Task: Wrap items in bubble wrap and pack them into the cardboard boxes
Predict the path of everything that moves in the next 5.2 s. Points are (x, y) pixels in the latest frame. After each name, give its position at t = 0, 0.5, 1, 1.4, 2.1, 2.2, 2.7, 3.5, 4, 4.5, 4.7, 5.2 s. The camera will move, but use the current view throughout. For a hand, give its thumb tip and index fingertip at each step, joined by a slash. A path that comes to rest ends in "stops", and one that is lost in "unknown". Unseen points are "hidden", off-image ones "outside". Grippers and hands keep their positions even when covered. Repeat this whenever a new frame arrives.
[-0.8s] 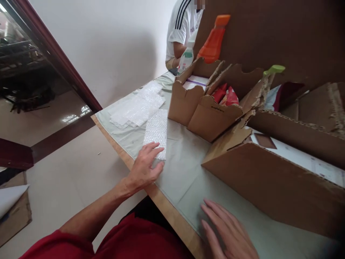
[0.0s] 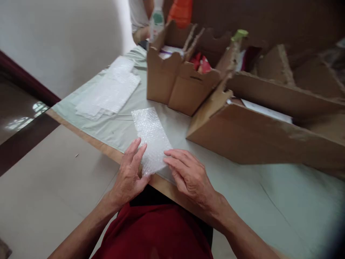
bubble wrap sheet: (152, 140) (197, 192) (185, 173) (179, 167) (179, 164) (178, 163) (183, 166) (198, 194) outside (335, 143) (333, 140) (327, 135)
left hand: (149, 166)/(148, 144) (175, 191)/(186, 190) (170, 193)/(174, 175) (165, 172)/(168, 157) (167, 176)/(169, 168) (166, 175)/(168, 167) (168, 169)/(170, 159) (197, 191)/(182, 167) (195, 177)/(193, 164) (195, 183)/(202, 176) (196, 184)/(203, 179) (189, 162)/(188, 146)
right hand: (175, 164)/(164, 163) (216, 242)/(217, 231) (195, 192)/(192, 177) (196, 195)/(192, 184) (192, 186)/(191, 178) (188, 188)/(185, 181) (190, 181)/(188, 171) (208, 212)/(212, 184) outside outside (316, 130)/(308, 134) outside

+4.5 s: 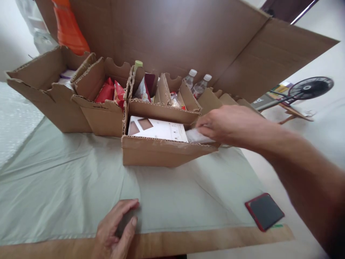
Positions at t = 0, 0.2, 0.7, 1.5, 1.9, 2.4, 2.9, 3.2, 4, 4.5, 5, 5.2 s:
cardboard box with white carton: (164, 138) (164, 138) (164, 138) (131, 149) (157, 184) (238, 185) (241, 170) (238, 162) (216, 130) (216, 115) stops
cardboard box with red cracker packet: (181, 95) (181, 95) (181, 95) (181, 95) (181, 95) (181, 95) (181, 95) (181, 95) (181, 95) (181, 95) (181, 95) (179, 110)
bubble wrap sheet: (197, 136) (196, 135) (192, 133) (197, 144) (203, 187) hidden hidden hidden hidden hidden hidden hidden
left hand: (131, 215)/(136, 202) (132, 216)/(138, 204) (116, 197)/(113, 177) (108, 185)/(94, 163) (122, 214)/(112, 189) (187, 176)/(185, 154) (192, 179)/(187, 153) (196, 186)/(196, 155) (185, 175)/(182, 152) (185, 178)/(186, 155) (186, 179)/(189, 157) (185, 176)/(186, 154)
right hand: (204, 129)/(206, 134) (191, 128)/(188, 132) (230, 157)/(228, 148) (193, 187)/(208, 151) (197, 213)/(206, 179) (241, 210)/(243, 196) (233, 200)/(234, 187) (221, 191)/(225, 185) (206, 153)/(206, 161) (194, 151)/(194, 138) (201, 139)/(200, 124) (181, 123)/(175, 115)

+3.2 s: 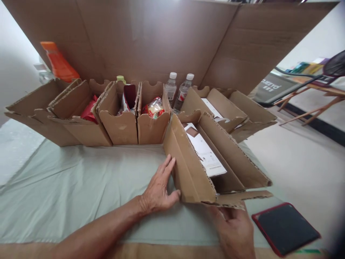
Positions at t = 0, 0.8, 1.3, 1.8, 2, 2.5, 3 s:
cardboard box with white carton: (210, 162) (186, 129) (182, 114) stops
cardboard box with red cracker packet: (154, 113) (154, 113) (154, 113) (154, 113) (151, 114) (172, 181) (205, 196)
left hand: (178, 192)/(174, 158) (169, 180)/(165, 155) (169, 183)/(170, 159) (170, 184)/(173, 161) (168, 181)/(169, 158) (115, 193)/(117, 176) (145, 219)/(148, 181)
right hand: (206, 197)/(215, 191) (190, 155)/(192, 163) (178, 154)/(178, 140) (170, 140)/(170, 125) (153, 126)/(149, 119) (204, 227)/(190, 213) (216, 231)/(224, 209)

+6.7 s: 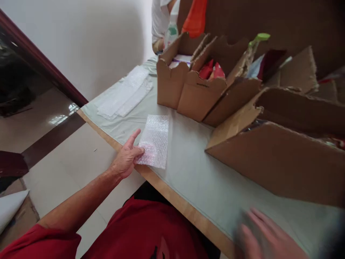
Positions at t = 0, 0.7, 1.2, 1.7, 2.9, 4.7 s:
bubble wrap sheet: (155, 141) (168, 156) (173, 156) (175, 165) (181, 177) (286, 192)
left hand: (147, 149)/(141, 131) (167, 179)/(166, 159) (167, 170)/(170, 151) (168, 175)/(175, 170) (188, 182)/(190, 176) unknown

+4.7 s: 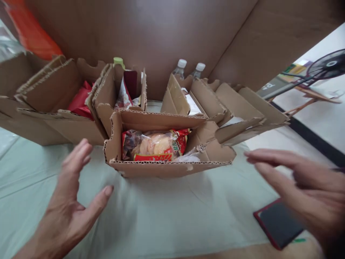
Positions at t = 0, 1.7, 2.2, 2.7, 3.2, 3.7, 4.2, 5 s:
cardboard box with red cracker packet: (166, 146) (141, 182) (163, 183) (188, 183) (187, 170) (166, 113) stops
bubble wrap sheet: (188, 157) (154, 187) (161, 187) (169, 188) (168, 180) (150, 125) (150, 125) hidden

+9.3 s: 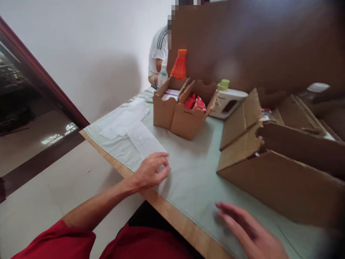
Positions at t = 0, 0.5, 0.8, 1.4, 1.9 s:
bubble wrap sheet: (147, 142) (193, 187) (201, 193) (196, 180) (198, 177)
left hand: (164, 166)/(165, 168) outside (197, 247)/(202, 255) (176, 191)/(182, 172) (184, 206)/(189, 189)

